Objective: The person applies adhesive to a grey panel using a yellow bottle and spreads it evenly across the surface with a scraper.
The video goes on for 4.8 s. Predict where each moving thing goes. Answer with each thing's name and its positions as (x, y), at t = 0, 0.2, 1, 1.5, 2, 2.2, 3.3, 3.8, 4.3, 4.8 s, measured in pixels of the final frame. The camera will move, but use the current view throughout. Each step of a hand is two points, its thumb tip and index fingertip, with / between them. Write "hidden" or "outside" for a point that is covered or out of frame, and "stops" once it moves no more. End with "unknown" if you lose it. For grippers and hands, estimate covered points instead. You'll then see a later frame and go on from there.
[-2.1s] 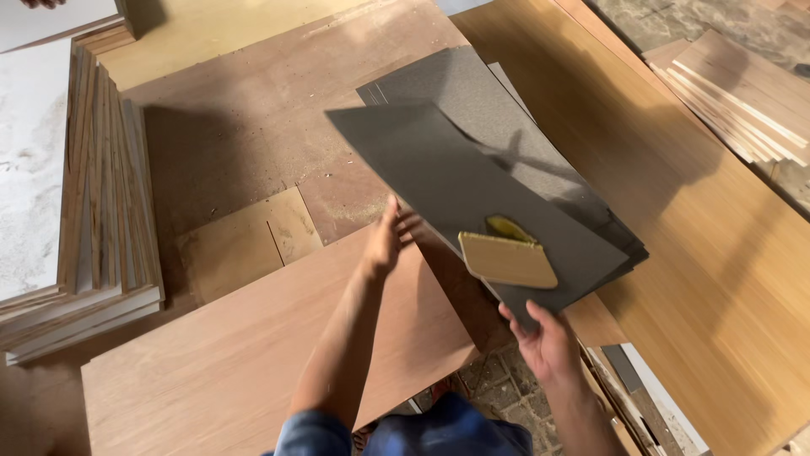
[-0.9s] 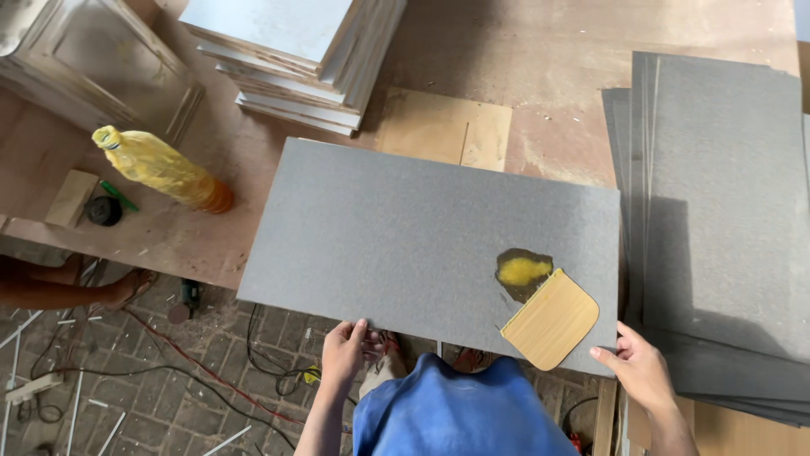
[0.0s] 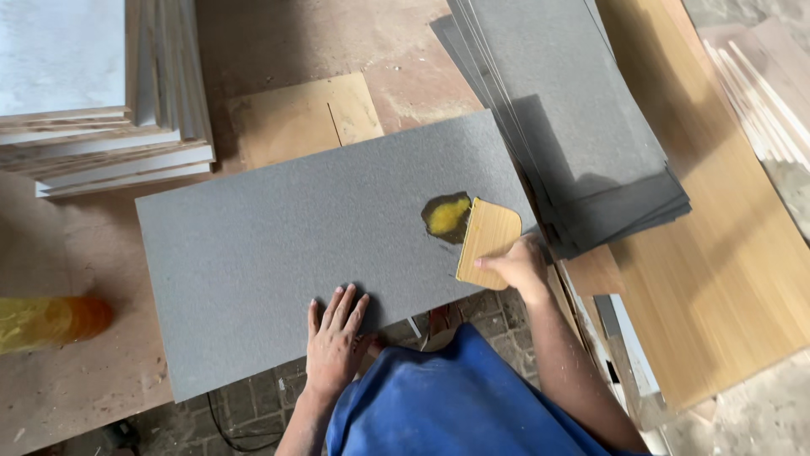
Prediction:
wood-grain scraper: (489, 243) (488, 242) (515, 243) (593, 172) (436, 213) (434, 206) (345, 115) (387, 252) (308, 125) (301, 165)
left hand: (372, 334)/(366, 297) (368, 330)/(363, 295) (364, 334)/(359, 298) (370, 335)/(360, 300) (432, 313)/(410, 278) (424, 311)/(412, 279) (431, 321)/(408, 283) (192, 317)/(166, 322) (187, 316)/(162, 324) (184, 315)/(162, 324)
right hand: (472, 265)/(521, 243) (473, 255)/(517, 248) (517, 251)/(523, 235) (593, 198)/(609, 141) (455, 206)/(447, 202) (447, 194)/(440, 178) (359, 111)/(368, 101) (388, 249)/(393, 238) (309, 123)/(323, 120) (298, 145)/(299, 153)

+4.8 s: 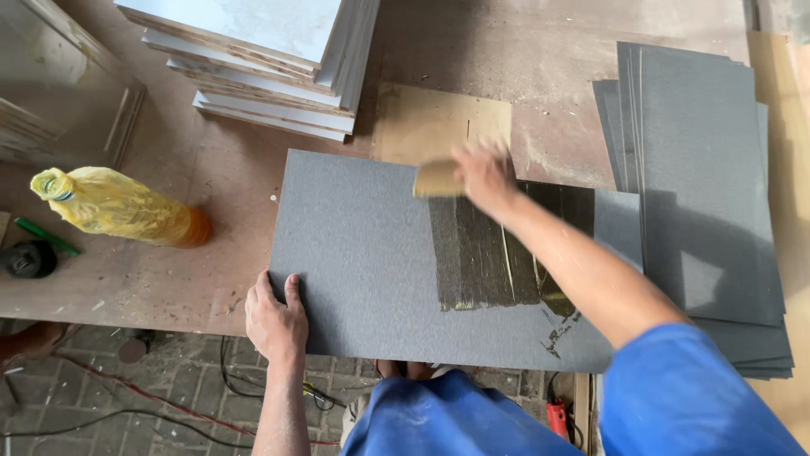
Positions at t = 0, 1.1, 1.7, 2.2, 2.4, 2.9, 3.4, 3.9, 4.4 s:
wood-grain scraper: (439, 177) (626, 187) (464, 261) (400, 181) (386, 254) (356, 200) (365, 151) (587, 278) (754, 434)
yellow adhesive bottle: (123, 209) (123, 209) (123, 209) (123, 209) (123, 209) (123, 209) (123, 209) (123, 209) (290, 161)
left hand: (292, 276)/(267, 273) (289, 275)/(261, 271) (290, 280)/(263, 275) (291, 278)/(266, 275) (289, 278)/(262, 275) (289, 279)/(262, 274) (285, 284)/(259, 274) (188, 236)/(91, 217) (269, 224)/(305, 133)
right hand: (458, 165)/(457, 172) (640, 204)/(660, 184) (484, 250)/(480, 255) (425, 184)/(439, 178) (398, 245)/(401, 242) (379, 197)/(391, 196) (379, 141)/(384, 141) (585, 283)/(687, 270) (710, 451)/(720, 409)

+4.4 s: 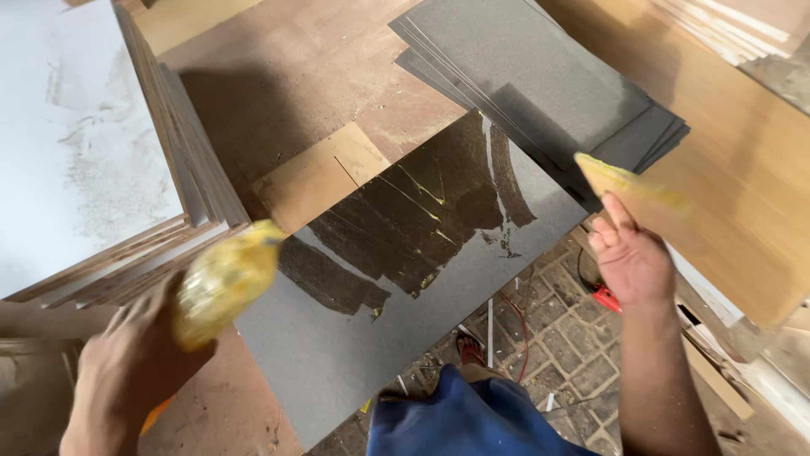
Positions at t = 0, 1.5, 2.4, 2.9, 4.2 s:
wood-grain scraper: (633, 193) (645, 258) (625, 262) (429, 253) (346, 298)
yellow adhesive bottle: (218, 294) (439, 28) (331, 96) (219, 365) (145, 417)
left hand: (207, 344)/(184, 265) (525, 84)/(516, 60) (444, 105)/(416, 80) (228, 428)/(183, 357) (206, 421)/(176, 442)
right hand: (621, 227)/(608, 196) (654, 285)/(656, 280) (640, 268)/(637, 243) (451, 266)/(450, 269) (370, 290)/(356, 293)

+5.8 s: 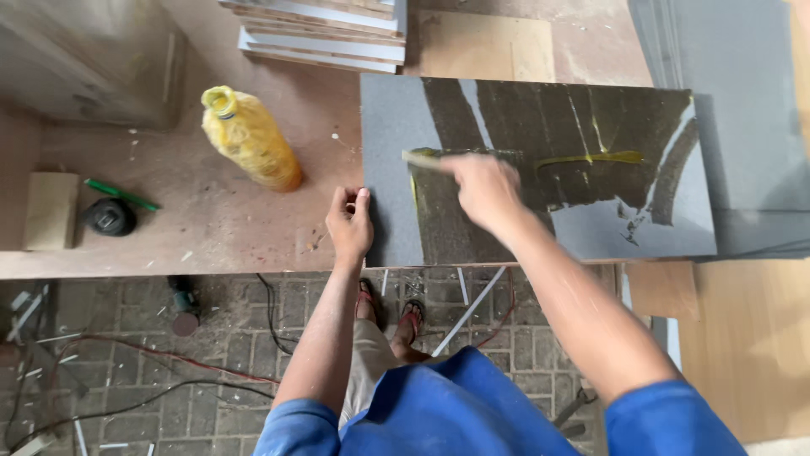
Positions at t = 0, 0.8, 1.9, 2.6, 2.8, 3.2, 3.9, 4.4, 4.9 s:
wood-grain scraper: (430, 161) (398, 177) (446, 181) (432, 142) (366, 91) (497, 28) (467, 144) (472, 146) (469, 44)
left hand: (363, 190)/(363, 193) (348, 189)/(354, 192) (274, 273)/(282, 277) (358, 263)/(345, 223) (362, 267)/(345, 225) (376, 271)/(349, 221) (386, 268)/(360, 219) (391, 258)/(363, 220) (391, 263)/(361, 222)
right hand: (464, 188)/(444, 181) (418, 204)/(410, 199) (446, 145)/(450, 154) (427, 109)/(440, 117) (371, 54)/(376, 52) (504, 40)/outside (480, 153)/(486, 125) (485, 152)/(493, 134) (491, 30)/(489, 40)

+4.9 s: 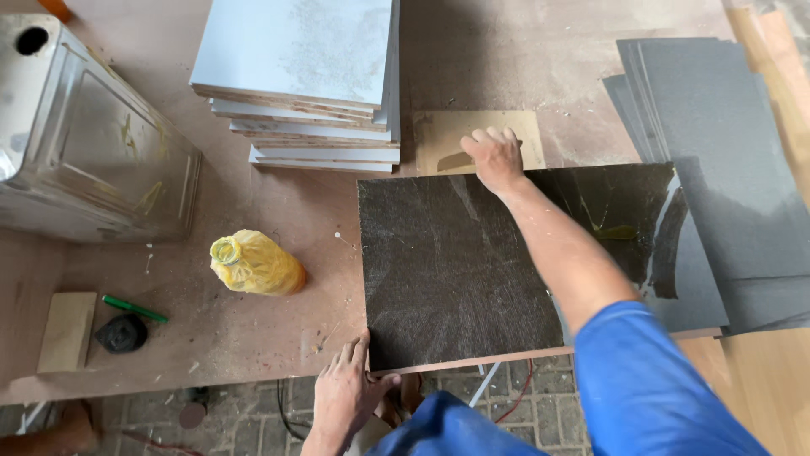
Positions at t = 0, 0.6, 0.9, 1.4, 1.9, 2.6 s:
wood-grain scraper: (461, 158) (749, 268) (729, 308) (676, 281) (559, 276) (572, 332)
left hand: (397, 378)/(365, 334) (402, 389)/(364, 328) (414, 381)/(370, 332) stops
right hand: (480, 145)/(479, 155) (780, 255)/(762, 266) (762, 296)/(748, 305) (686, 272)/(679, 253) (590, 287)/(583, 279) (591, 347)/(575, 331)

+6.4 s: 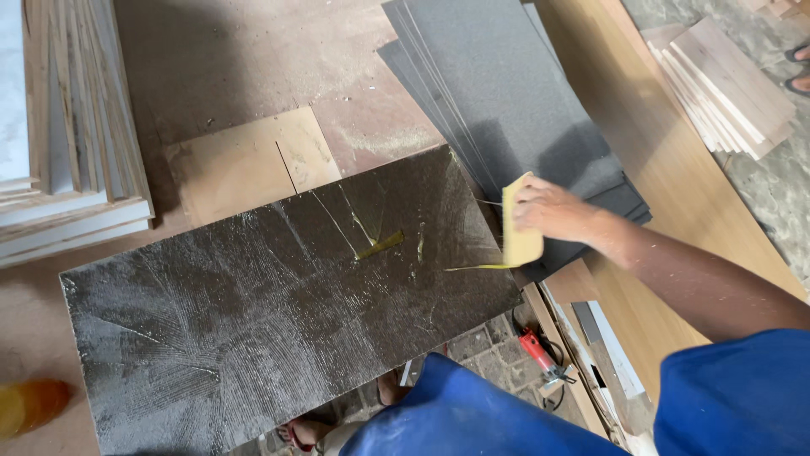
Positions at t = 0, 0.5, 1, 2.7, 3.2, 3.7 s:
wood-grain scraper: (521, 222) (492, 237) (493, 239) (427, 202) (485, 285) (437, 252)
right hand: (520, 222)/(520, 231) (506, 235)/(521, 228) (496, 243)/(521, 230) (451, 208)/(432, 204) (513, 298)/(487, 289) (477, 251)/(441, 240)

